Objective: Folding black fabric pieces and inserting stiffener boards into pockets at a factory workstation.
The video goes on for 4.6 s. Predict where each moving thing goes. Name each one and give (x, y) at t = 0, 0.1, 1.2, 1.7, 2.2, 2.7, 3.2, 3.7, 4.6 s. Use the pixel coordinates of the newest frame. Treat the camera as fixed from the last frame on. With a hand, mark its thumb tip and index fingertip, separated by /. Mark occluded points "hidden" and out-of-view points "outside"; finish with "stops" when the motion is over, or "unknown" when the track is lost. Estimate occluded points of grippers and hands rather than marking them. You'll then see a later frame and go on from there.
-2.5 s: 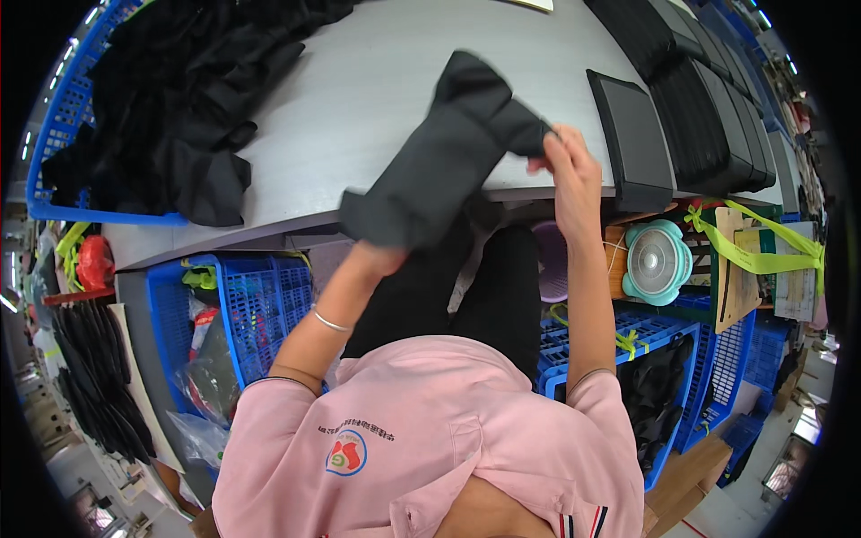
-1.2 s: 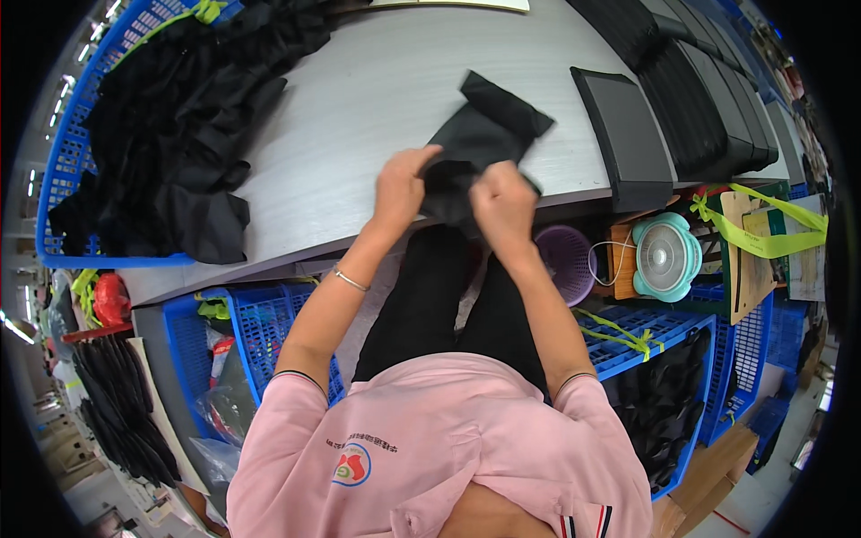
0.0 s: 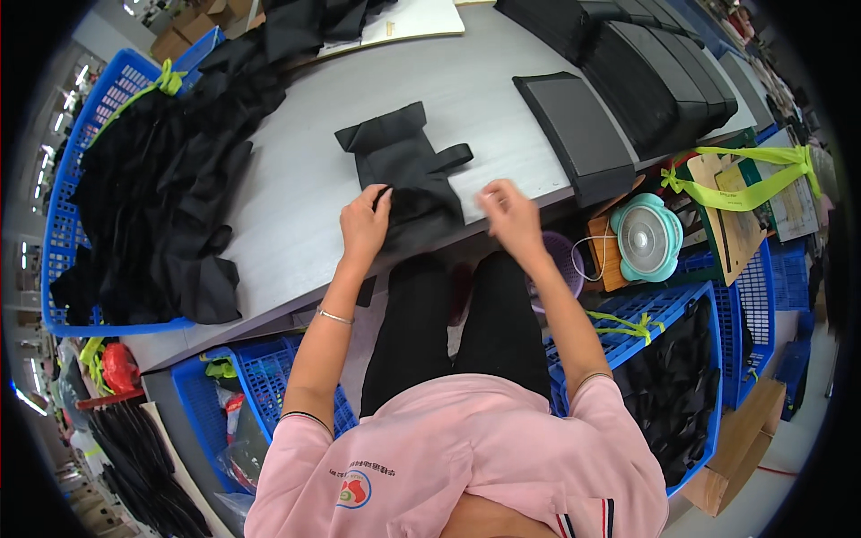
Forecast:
black fabric pocket with strap loop: (404, 175) (401, 174) (391, 174) (391, 174) (391, 174) (399, 163) (408, 172) (449, 214) (450, 231)
gray stiffener board with black edging: (579, 130) (579, 130) (439, 270) (400, 263) (441, 289) (445, 274) hidden hidden hidden
left hand: (392, 195)/(387, 189) (386, 187)/(380, 184) (407, 313)/(462, 248) (392, 280)/(411, 246) (428, 278)/(428, 264) (380, 239)/(379, 228) (439, 266)/(447, 261) (432, 305)/(445, 280) (449, 310)/(458, 266)
right hand: (482, 201)/(491, 193) (526, 166)/(540, 160) (470, 338)/(468, 336) (464, 320)/(468, 319) (475, 332)/(473, 307) (478, 303)/(478, 277) (456, 275)/(451, 253) (475, 240)/(468, 223) (494, 238)/(468, 238)

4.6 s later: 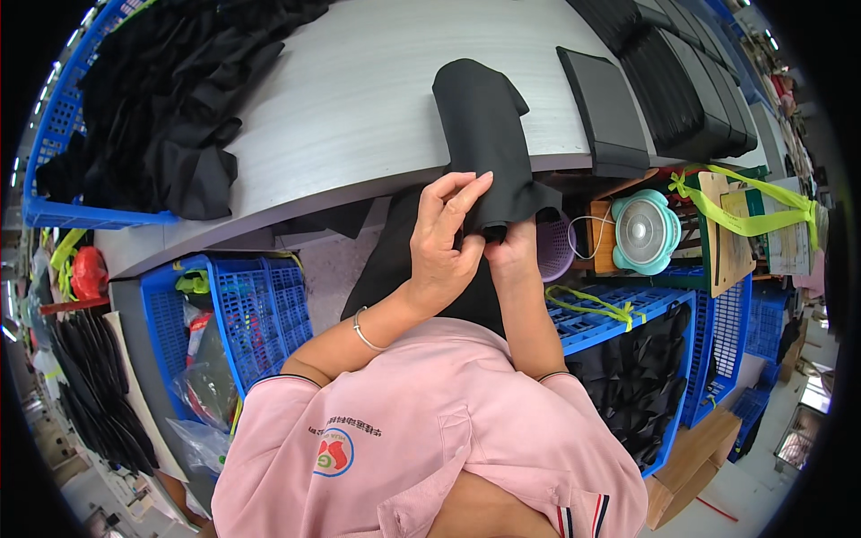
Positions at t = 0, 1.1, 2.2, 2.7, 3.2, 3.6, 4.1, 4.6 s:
black fabric pocket with strap loop: (487, 145) (475, 126) (460, 111) (462, 113) (445, 109) (438, 115) (438, 141) (457, 202)
left hand: (463, 231)/(489, 180) (424, 207)/(434, 192) (458, 204)/(469, 206) (423, 190)/(417, 188) (503, 182)/(508, 178) (479, 154)/(489, 134) (413, 128)/(377, 108) (419, 178)/(432, 169)
right hand: (520, 170)/(493, 166) (462, 190)/(463, 172) (438, 165)/(439, 157) (434, 174)/(437, 154) (428, 175)/(432, 155) (431, 208)/(430, 204) (430, 224)/(434, 216) (519, 213)/(524, 204)

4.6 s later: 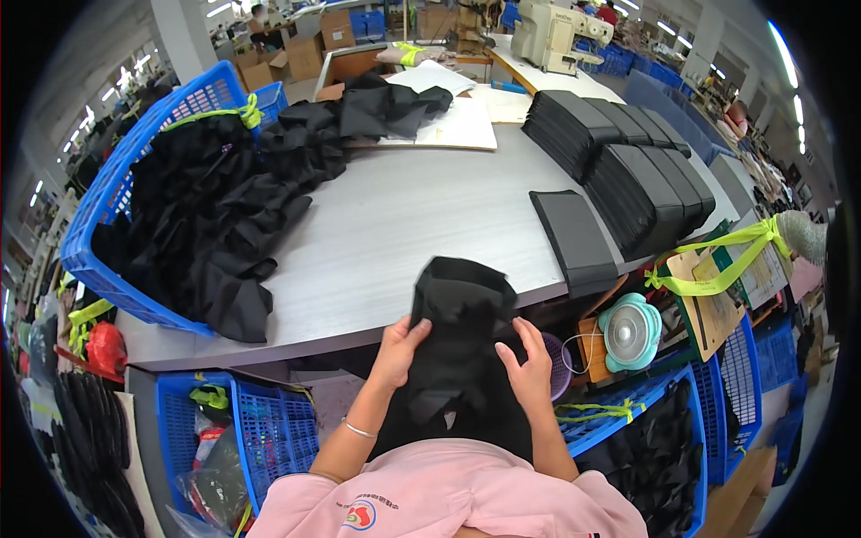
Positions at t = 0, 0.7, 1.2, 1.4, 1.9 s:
black fabric pocket with strap loop: (459, 339) (459, 374) (449, 367) (447, 344) (665, 438)
left hand: (427, 323)/(437, 315) (437, 378)/(441, 361) (431, 366)/(432, 344) (433, 343)/(434, 324) (496, 442)/(509, 421)
right hand: (508, 342)/(512, 334) (489, 368)/(494, 364) (495, 380)/(516, 349) (497, 427)/(516, 377) (654, 460)/(661, 451)

